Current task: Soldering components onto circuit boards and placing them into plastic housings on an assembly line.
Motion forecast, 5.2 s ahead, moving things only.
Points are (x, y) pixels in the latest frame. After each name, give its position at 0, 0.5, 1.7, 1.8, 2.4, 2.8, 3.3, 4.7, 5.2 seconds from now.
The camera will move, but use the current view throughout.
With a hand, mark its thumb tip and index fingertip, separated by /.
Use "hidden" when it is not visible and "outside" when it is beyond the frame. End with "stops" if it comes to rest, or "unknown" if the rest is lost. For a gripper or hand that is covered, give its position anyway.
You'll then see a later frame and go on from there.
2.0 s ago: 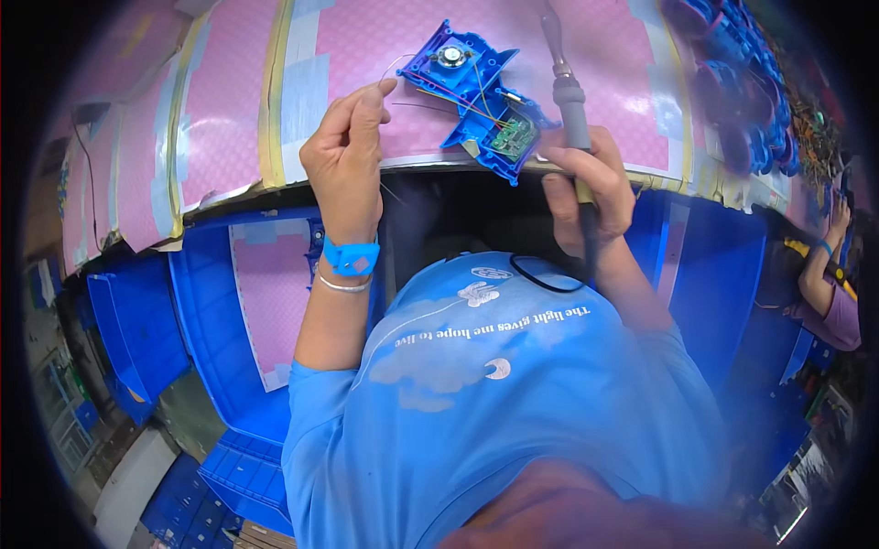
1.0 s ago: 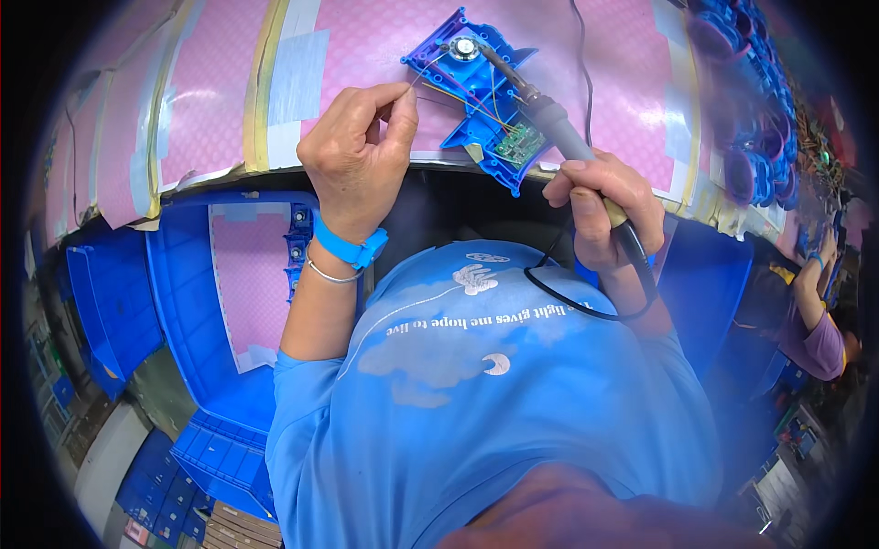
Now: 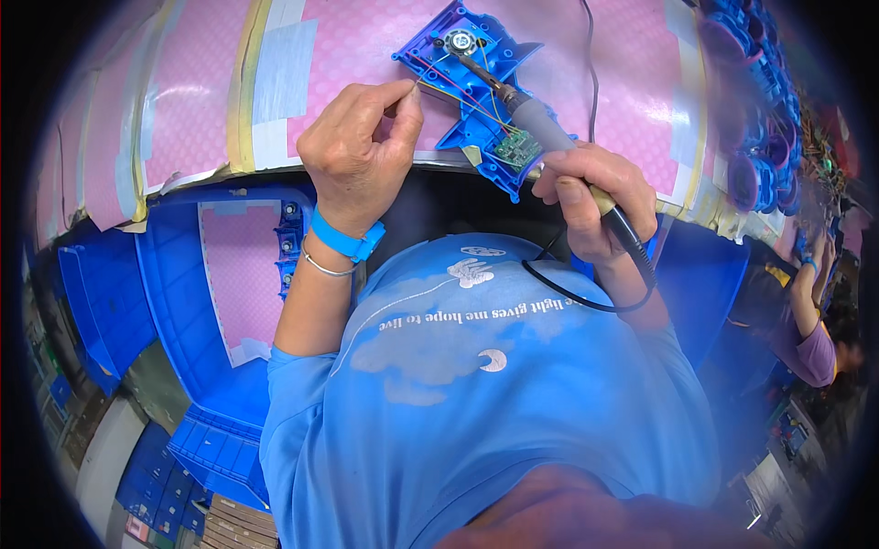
soldering iron: (541, 126) (543, 120) (532, 113) (532, 113) (545, 115) (534, 111) (533, 109) (594, 118) (561, 114)
thin solder wire: (426, 73) (404, 75) hidden hidden hidden hidden hidden hidden hidden
blue plastic housing with circuit board: (477, 99) (477, 99) (477, 99) (477, 99) (477, 99) (477, 99) (477, 99) (494, 102) (490, 101)
left hand: (408, 93)/(407, 92) (388, 99)/(388, 99) (383, 90)/(384, 79) (380, 89)/(381, 75) (420, 93)/(427, 76) (422, 89)/(431, 72) (417, 92)/(426, 75) (450, 85)/(471, 68) (445, 95)/(455, 71)
right hand: (566, 175)/(556, 150) (581, 170)/(562, 139) (569, 153)/(549, 125) (571, 154)/(551, 126) (584, 168)/(566, 133) (571, 152)/(552, 130) (569, 154)/(552, 132) (634, 174)/(622, 143) (599, 161)/(579, 131)

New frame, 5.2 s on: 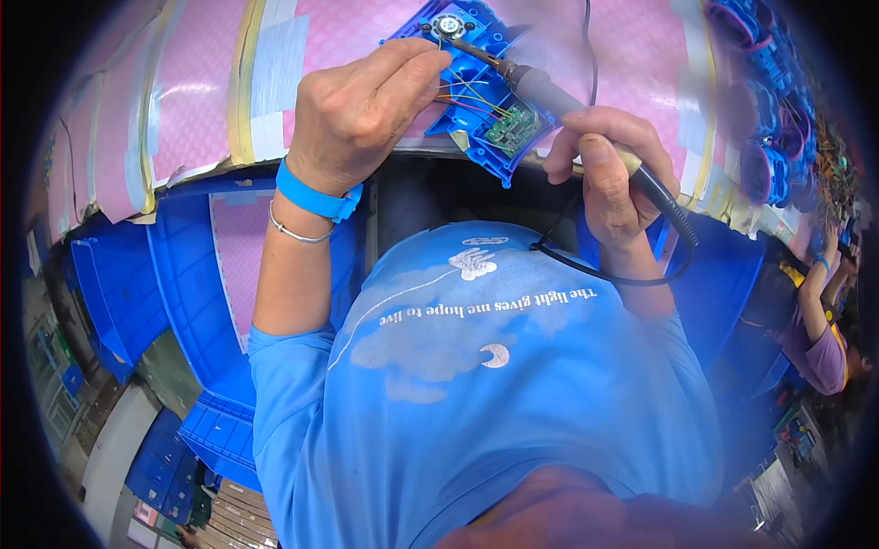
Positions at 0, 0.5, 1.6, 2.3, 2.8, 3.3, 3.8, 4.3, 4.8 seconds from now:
soldering iron: (549, 95) (558, 94) (584, 99) (548, 97) (548, 98) (566, 97) (567, 94) (592, 98) (638, 116)
blue plastic housing with circuit board: (478, 85) (478, 85) (478, 85) (478, 85) (478, 85) (478, 85) (478, 85) (478, 85) (441, 53)
left hand: (435, 82)/(441, 57) (435, 83)/(442, 58) (417, 89)/(418, 73) (434, 76)/(444, 55) (435, 77)/(443, 57) (438, 76)/(444, 57) (440, 76)/(445, 57) (422, 146)/(423, 116) (376, 65)/(401, 47)
right hand: (592, 143)/(569, 112) (600, 149)/(581, 115) (624, 154)/(607, 119) (587, 144)/(569, 114) (586, 149)/(569, 117) (604, 158)/(590, 121) (609, 151)/(592, 120) (624, 153)/(610, 121) (657, 182)/(648, 144)

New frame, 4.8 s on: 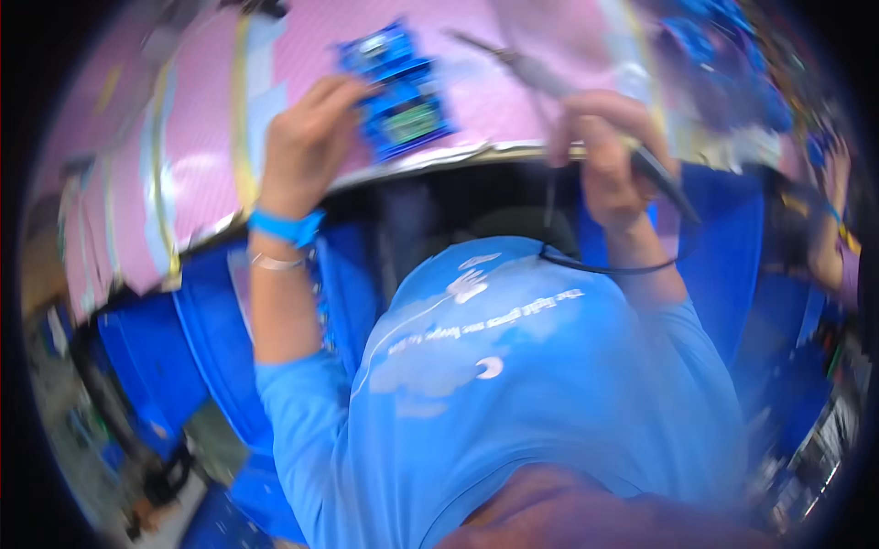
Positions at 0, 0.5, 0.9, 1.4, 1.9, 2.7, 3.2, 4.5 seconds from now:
soldering iron: (545, 80) (495, 74) (439, 62) (283, 77) (287, 88) (285, 96) stops
blue plastic housing with circuit board: (394, 91) (194, 149) stops
blue plastic housing with circuit board: hidden (736, 113) (736, 113) (711, 115) (409, 68) (417, 72) stops
blue plastic housing with circuit board: hidden (685, 48) (685, 48) (685, 48) (685, 48) (675, 34) (481, 37) (459, 65)
left hand: (346, 114)/(361, 94) (189, 181)/(189, 164) (455, 136)/(452, 112) (315, 110)/(316, 101) (329, 120)/(324, 107) (330, 131)/(320, 114) (331, 130)/(321, 113) (330, 137)/(317, 117)
right hand: (584, 126)/(564, 99) (490, 144)/(491, 107) (599, 108)/(657, 71) (679, 106)/(729, 105) (406, 65)/(429, 7) (637, 26)/(702, 21) (492, 86)/(515, 11) (449, 48)/(460, 7)

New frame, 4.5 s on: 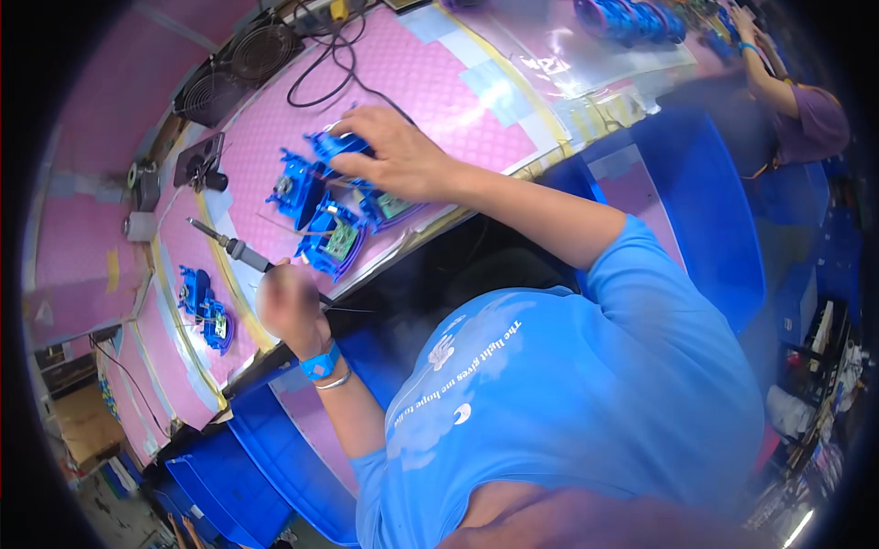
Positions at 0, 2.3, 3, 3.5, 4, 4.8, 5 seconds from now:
blue plastic housing with circuit board: hidden hidden (474, 35) (473, 71) (472, 68) (471, 112) (471, 112)
blue plastic housing with circuit board: (602, 16) (602, 16) (602, 16) (602, 16) (602, 16) (609, 23) (570, 45)
right hand: (341, 172)/(337, 130) (407, 58)/(412, 32) (503, 42)/(489, 11) (507, 78)/(497, 57) (449, 23)/(448, 28) (588, 28)/(628, 15) (559, 63)/(571, 30)

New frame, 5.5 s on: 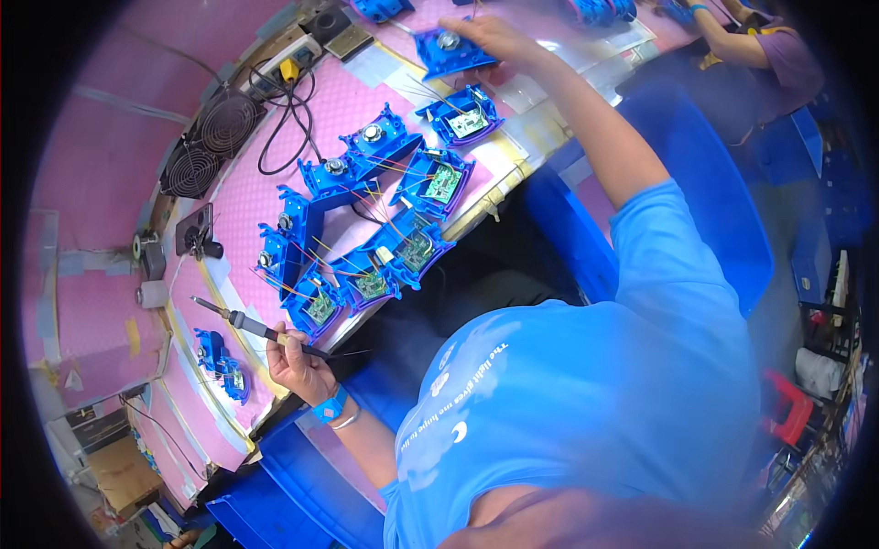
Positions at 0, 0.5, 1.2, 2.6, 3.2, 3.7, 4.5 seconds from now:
soldering iron: (251, 325) (251, 326) (252, 325) (250, 324) (249, 320) (258, 330) (230, 327)
blue plastic housing with circuit board: (457, 85) (439, 109) (439, 109) (439, 109) (439, 109) (439, 109) hidden
blue plastic housing with circuit board: (596, 10) (592, 7) (513, 80) (492, 78) (492, 78) (492, 78) hidden
blue plastic housing with circuit board: hidden hidden hidden (520, 18) (530, 47) (538, 28) hidden
bunch of keys with black fob: (205, 246) (205, 246) (205, 246) (205, 246) (205, 246) (205, 246) (193, 261)
left hand: (288, 335)/(277, 323) (285, 337)/(276, 326) (285, 337)/(275, 323) (283, 338)/(276, 325) (277, 330)/(288, 342) (295, 333)/(287, 320) (265, 333)/(255, 326)
right hand: (437, 31)/(453, 53) (536, 1)/outside (535, 84)/(525, 49) (564, 23)/outside (547, 52)/(536, 22) outside/(536, 0) (208, 243)/(192, 233)

